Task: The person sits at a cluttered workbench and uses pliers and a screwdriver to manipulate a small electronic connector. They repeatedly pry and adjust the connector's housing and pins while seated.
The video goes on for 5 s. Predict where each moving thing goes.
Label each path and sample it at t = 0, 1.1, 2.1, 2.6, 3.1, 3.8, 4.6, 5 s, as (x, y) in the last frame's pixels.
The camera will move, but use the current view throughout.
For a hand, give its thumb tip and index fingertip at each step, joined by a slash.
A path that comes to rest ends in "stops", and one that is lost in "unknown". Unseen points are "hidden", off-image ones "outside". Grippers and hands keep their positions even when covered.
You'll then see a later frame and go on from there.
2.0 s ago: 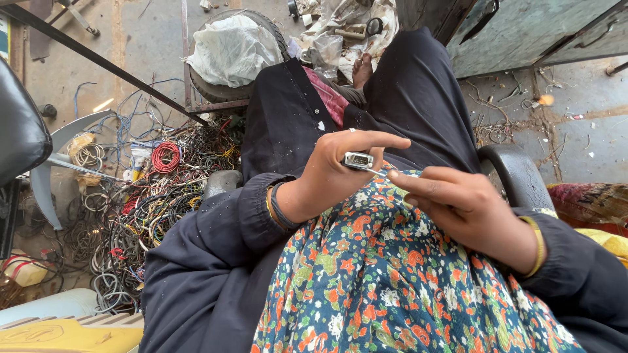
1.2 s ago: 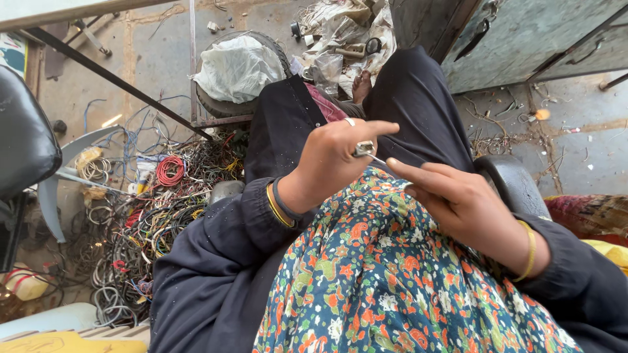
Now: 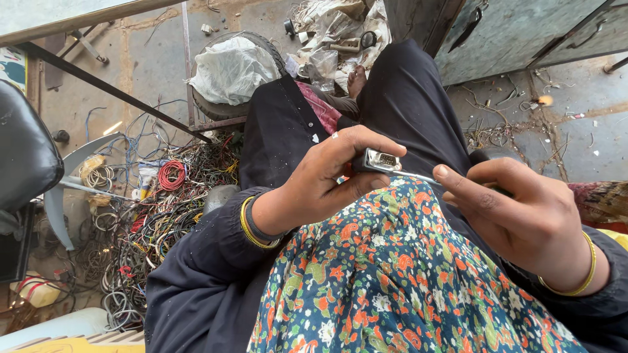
black and silver VGA connector: (378, 161) (354, 150) (357, 165) (351, 147) (355, 144) (365, 154) (291, 98) (273, 107)
small green-handled screwdriver: (428, 179) (396, 170) (402, 187) (399, 176) (395, 167) (398, 171) outside outside
left hand: (386, 183)/(394, 151) (366, 154)/(365, 136) (344, 146)/(365, 175) (333, 132)/(364, 149) (337, 130)/(372, 141) (373, 168)/(379, 152) (292, 111)/(304, 85) (273, 117)/(284, 96)
right hand: (457, 198)/(439, 171) (426, 199)/(402, 171) (430, 211)/(414, 186) (426, 211)/(412, 172) (430, 208)/(409, 169) (436, 208)/(411, 170) (478, 4)/outside outside

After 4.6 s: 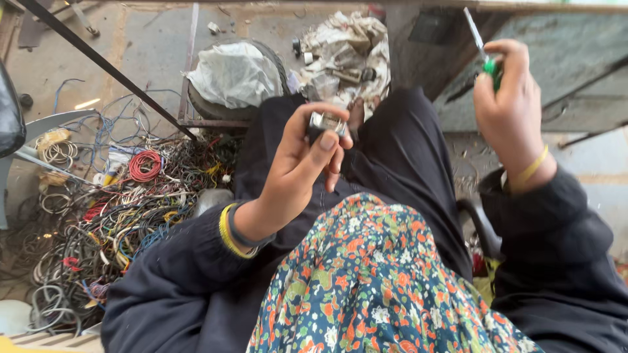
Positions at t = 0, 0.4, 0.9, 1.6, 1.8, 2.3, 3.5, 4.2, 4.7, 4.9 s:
black and silver VGA connector: (327, 126) (300, 128) (271, 127) (263, 124) (267, 124) (293, 126) (311, 162) (307, 148) (305, 141) (318, 144)
small green-handled screwdriver: (486, 59) outside outside stops
silver needle-nose pliers: hidden outside outside outside (385, 69) (367, 184) (376, 190) (354, 202) (356, 198) (363, 186)
left hand: (328, 138)/(340, 116) (300, 138)/(312, 120) (269, 136)/(284, 116) (255, 128)/(274, 114) (250, 122)/(275, 112) (277, 128)/(293, 104) (332, 173)/(315, 150) (314, 182)/(313, 176) (275, 118)/(318, 141) (294, 122)/(327, 138)
right hand: (489, 76)/(490, 54) outside outside outside (382, 86)/(373, 75) (375, 224)/(350, 201) (379, 244)/(355, 198) (355, 225)/(357, 230) (364, 214)/(347, 220) (363, 203)/(332, 204)

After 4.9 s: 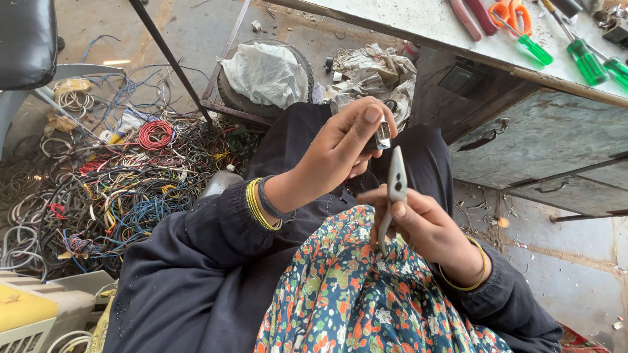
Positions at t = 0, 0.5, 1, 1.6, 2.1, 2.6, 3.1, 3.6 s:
black and silver VGA connector: (381, 136) (381, 138) (376, 138) (384, 157) (366, 142) (372, 146) (381, 151) (384, 166)
silver needle-nose pliers: (395, 191) (372, 225) (361, 229) (386, 212) (387, 207) (390, 204) (388, 200) (385, 209)
left hand: (370, 109)/(386, 134) (377, 115)/(390, 138) (373, 110)/(384, 137) (395, 141)/(396, 149) (397, 143)/(391, 139) (405, 151)/(392, 139) (409, 153)/(396, 139) (395, 141)/(390, 153)
right hand: (395, 205)/(360, 200) (373, 242)/(347, 229) (350, 247)/(325, 245) (377, 232)/(364, 239) (379, 225)/(378, 230) (382, 223)/(386, 225) (381, 215)/(368, 214) (383, 225)/(374, 241)

